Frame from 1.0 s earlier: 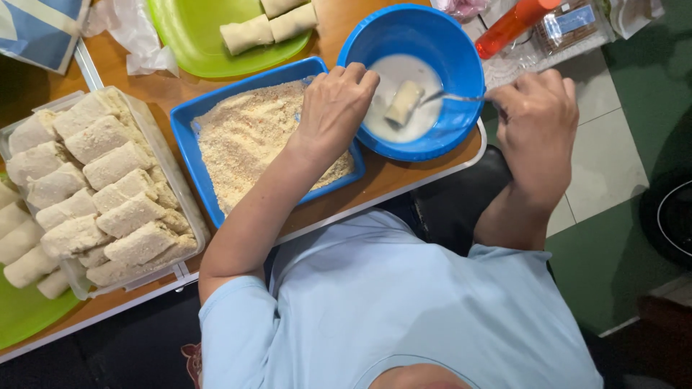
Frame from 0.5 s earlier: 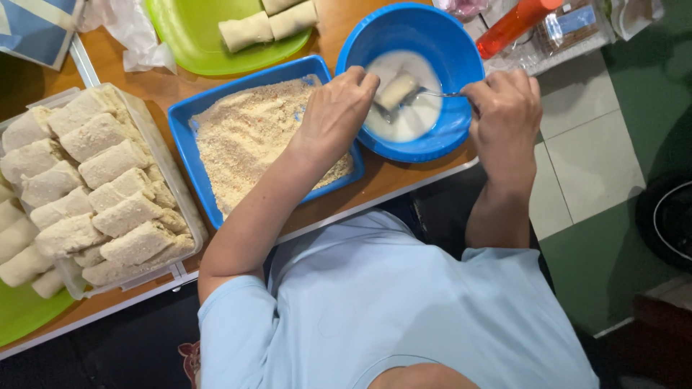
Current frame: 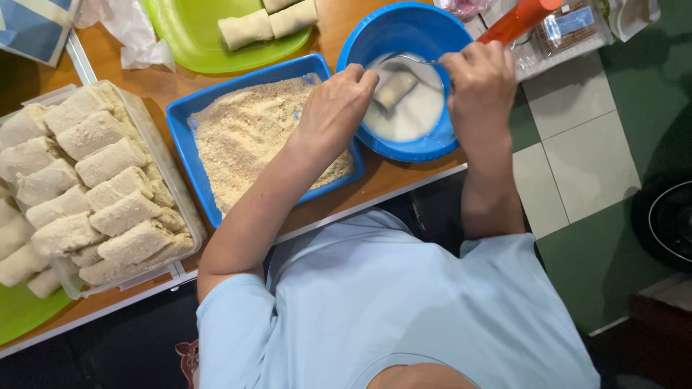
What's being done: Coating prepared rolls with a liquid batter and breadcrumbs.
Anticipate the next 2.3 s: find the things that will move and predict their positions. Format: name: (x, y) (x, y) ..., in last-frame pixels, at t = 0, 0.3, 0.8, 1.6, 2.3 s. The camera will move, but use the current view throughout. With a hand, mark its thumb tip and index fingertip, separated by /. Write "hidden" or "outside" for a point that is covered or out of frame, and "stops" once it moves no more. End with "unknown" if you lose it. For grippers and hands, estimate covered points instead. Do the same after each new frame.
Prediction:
metal fork: (419, 59) (426, 75) (445, 70) (449, 121) (442, 98)
right hand: (460, 71)/(447, 64) (460, 79)/(447, 77) (497, 87)/(481, 75) (485, 111)/(491, 106) (470, 99)/(475, 97)

